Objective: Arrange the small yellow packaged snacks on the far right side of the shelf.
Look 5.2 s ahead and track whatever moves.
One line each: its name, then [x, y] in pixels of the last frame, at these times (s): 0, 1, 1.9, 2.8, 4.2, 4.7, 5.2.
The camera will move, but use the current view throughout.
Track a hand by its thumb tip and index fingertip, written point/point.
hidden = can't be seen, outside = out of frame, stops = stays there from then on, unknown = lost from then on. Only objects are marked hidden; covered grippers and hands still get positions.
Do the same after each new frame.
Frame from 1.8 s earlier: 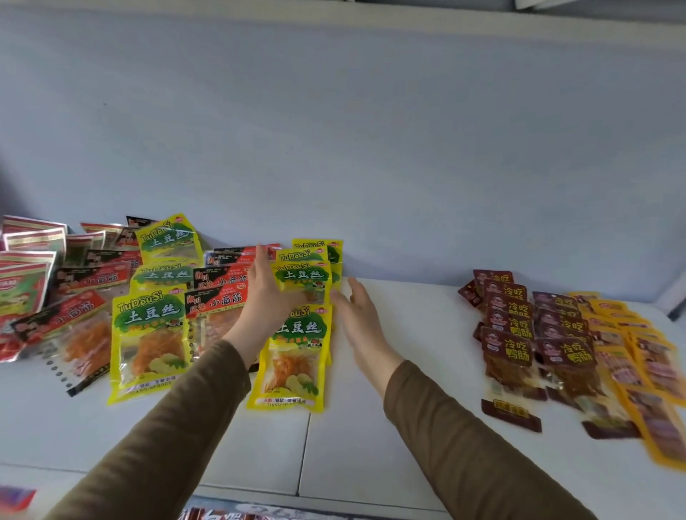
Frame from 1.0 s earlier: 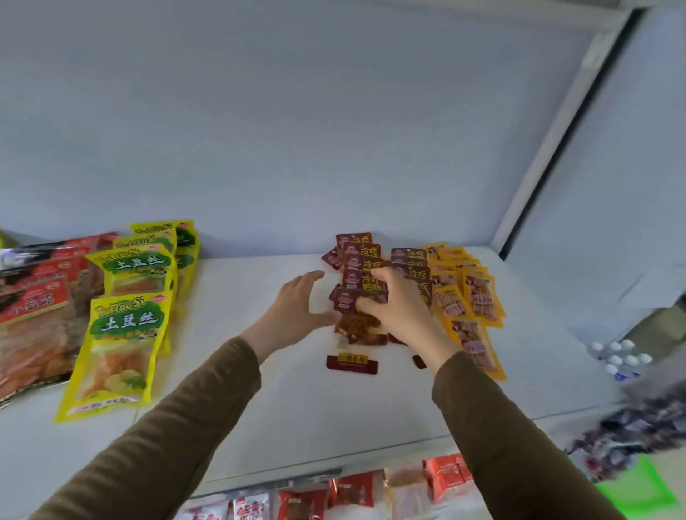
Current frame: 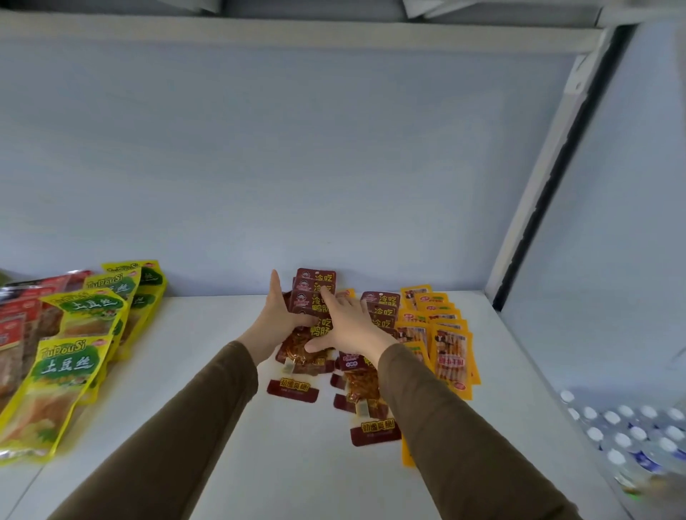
stack of maroon snack packets: [307, 327] [255, 318] [160, 336] [165, 362] [160, 352] stops
second stack of maroon snack packets: [368, 365] [368, 365] [368, 365] [368, 365] [378, 324] [378, 319] [308, 321]
left hand: [319, 320]/[275, 272] [269, 317]/[247, 286] [174, 331]/[154, 293] [181, 328]/[161, 288] [384, 314]/[380, 307] [386, 315]/[369, 299] [318, 313]/[293, 297]
right hand: [303, 345]/[324, 283] [283, 285]/[304, 279] [189, 324]/[203, 307] [219, 320]/[228, 298] [366, 341]/[395, 299] [381, 320]/[430, 280] [314, 306]/[316, 298]

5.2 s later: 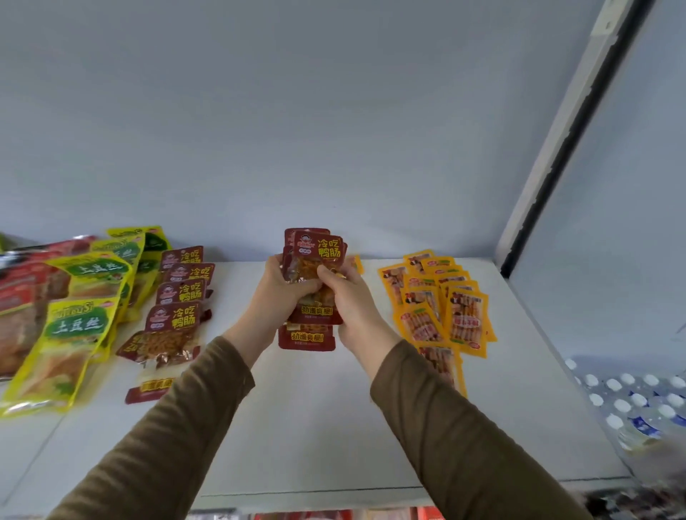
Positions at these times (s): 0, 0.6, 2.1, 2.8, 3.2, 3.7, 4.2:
second stack of maroon snack packets: [312, 283] [238, 293] stops
small yellow snack packet: [355, 264] [355, 264] [346, 290] [357, 301] [376, 286] [380, 276] [348, 275]
bunch of small yellow snack packets: [420, 322] [420, 322] [422, 331] [396, 311] [399, 289] [378, 287] [347, 285]
left hand: [322, 276]/[297, 260] [238, 295]/[201, 260] [339, 299]/[335, 272] [363, 306]/[354, 301] [375, 289]/[371, 277] [379, 280]/[349, 258] [346, 273]/[315, 251]
right hand: [318, 268]/[321, 262] [256, 280]/[250, 272] [418, 373]/[453, 329] [383, 325]/[417, 290] [405, 292]/[407, 275] [393, 273]/[395, 265] [357, 272]/[349, 260]

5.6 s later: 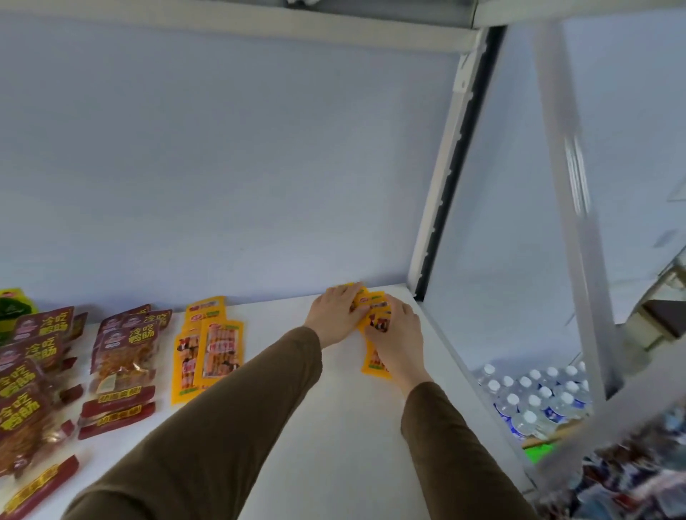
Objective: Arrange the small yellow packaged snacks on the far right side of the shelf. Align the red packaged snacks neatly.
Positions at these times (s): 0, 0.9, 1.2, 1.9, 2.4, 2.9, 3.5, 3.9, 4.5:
row of small yellow snack packets: [374, 324] [298, 336] [273, 347] outside hidden hidden hidden hidden hidden
left hand: [364, 305]/[358, 286] [277, 336]/[262, 307] [232, 371]/[212, 335] outside unknown
right hand: [369, 324]/[388, 296] [323, 319]/[329, 304] [279, 348]/[282, 327] outside unknown

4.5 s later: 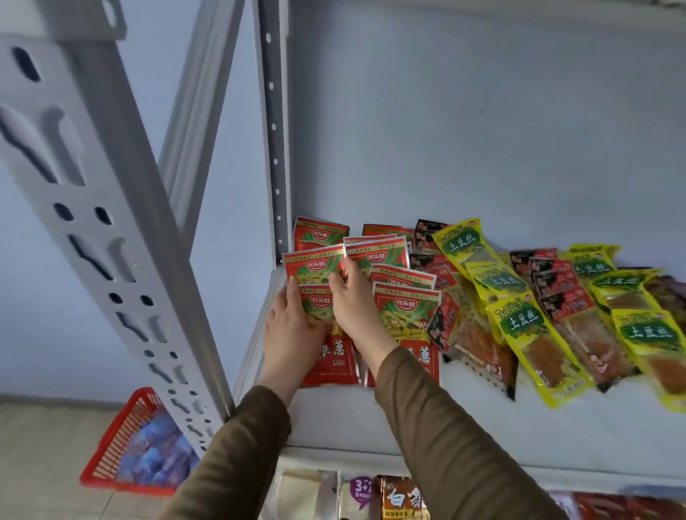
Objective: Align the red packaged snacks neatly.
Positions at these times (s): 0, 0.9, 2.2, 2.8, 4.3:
left hand: [332, 308]/[292, 273] [327, 276]/[295, 263] [280, 256]/[278, 255] [332, 294]/[286, 272] [301, 298]/[282, 288]
right hand: [333, 270]/[342, 254] [337, 257]/[341, 261] [371, 241]/[342, 254] [365, 259]/[343, 270] [356, 280]/[347, 284]

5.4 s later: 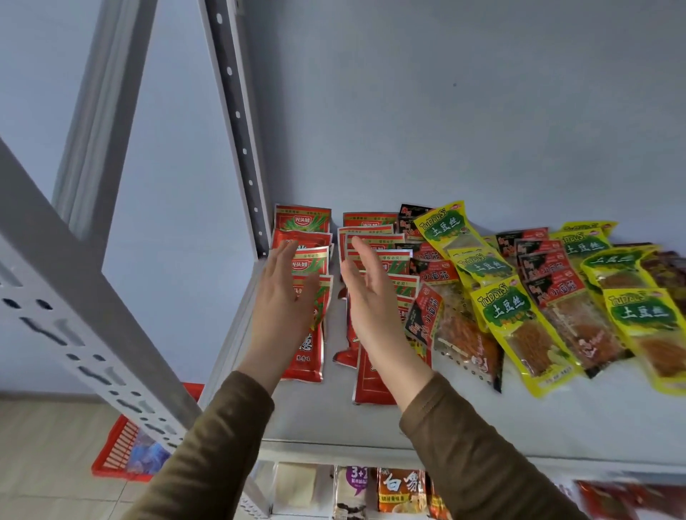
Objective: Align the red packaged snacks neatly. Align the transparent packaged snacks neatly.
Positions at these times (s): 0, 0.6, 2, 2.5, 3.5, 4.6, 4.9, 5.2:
stack of red and green snack packets: [307, 316] [307, 316] [307, 316] [299, 314] [289, 324] stops
second stack of red and green snack packets: [386, 327] [382, 321] [373, 331] [368, 335] [361, 335] stops
transparent snack packet with red-black top: [459, 336] [459, 336] [459, 336] [459, 336] [475, 327] [459, 351] [458, 350] [455, 347]
yellow-green potato snack packet: [447, 228] [447, 228] [447, 228] [447, 228] [447, 228] [446, 234] [453, 230] [491, 226]
left hand: [316, 268]/[296, 239] [405, 333]/[395, 295] [412, 398]/[398, 334] [319, 336]/[307, 297] [480, 336]/[466, 293] [483, 322]/[460, 284] stops
right hand: [344, 256]/[351, 234] [407, 317]/[409, 295] [406, 275]/[398, 270] [395, 298]/[399, 278] [480, 271]/[461, 282] [479, 235]/[486, 217] [491, 234]/[487, 233] [534, 230]/[533, 211]

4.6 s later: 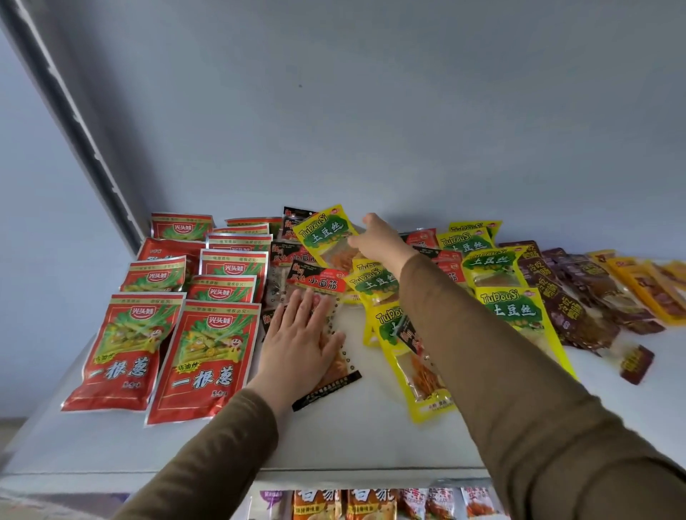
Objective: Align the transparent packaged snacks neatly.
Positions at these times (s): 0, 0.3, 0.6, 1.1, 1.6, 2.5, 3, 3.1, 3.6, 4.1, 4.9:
transparent snack packet with red-black top: [322, 359] [318, 358] [315, 354] [308, 341] [298, 346] [301, 359] [308, 374] [309, 374] [310, 381] [304, 382] [303, 379]
yellow-green potato snack packet: [329, 238] [338, 233] [372, 229] stops
left hand: [341, 328]/[327, 289] [340, 328]/[327, 289] [338, 325]/[324, 286] [327, 358]/[308, 310] [311, 361]/[303, 310] [325, 304]/[310, 272] [332, 320]/[315, 283] [333, 320]/[315, 282] [332, 329]/[313, 288] stops
right hand: [353, 238]/[367, 220] [371, 236]/[369, 236] [409, 231]/[410, 212] [318, 306]/[333, 286] [328, 310]/[325, 281] [322, 255]/[328, 243] [324, 266]/[324, 250] [323, 268]/[324, 251] [316, 266]/[324, 254] [320, 237]/[311, 251] [320, 238]/[321, 231]

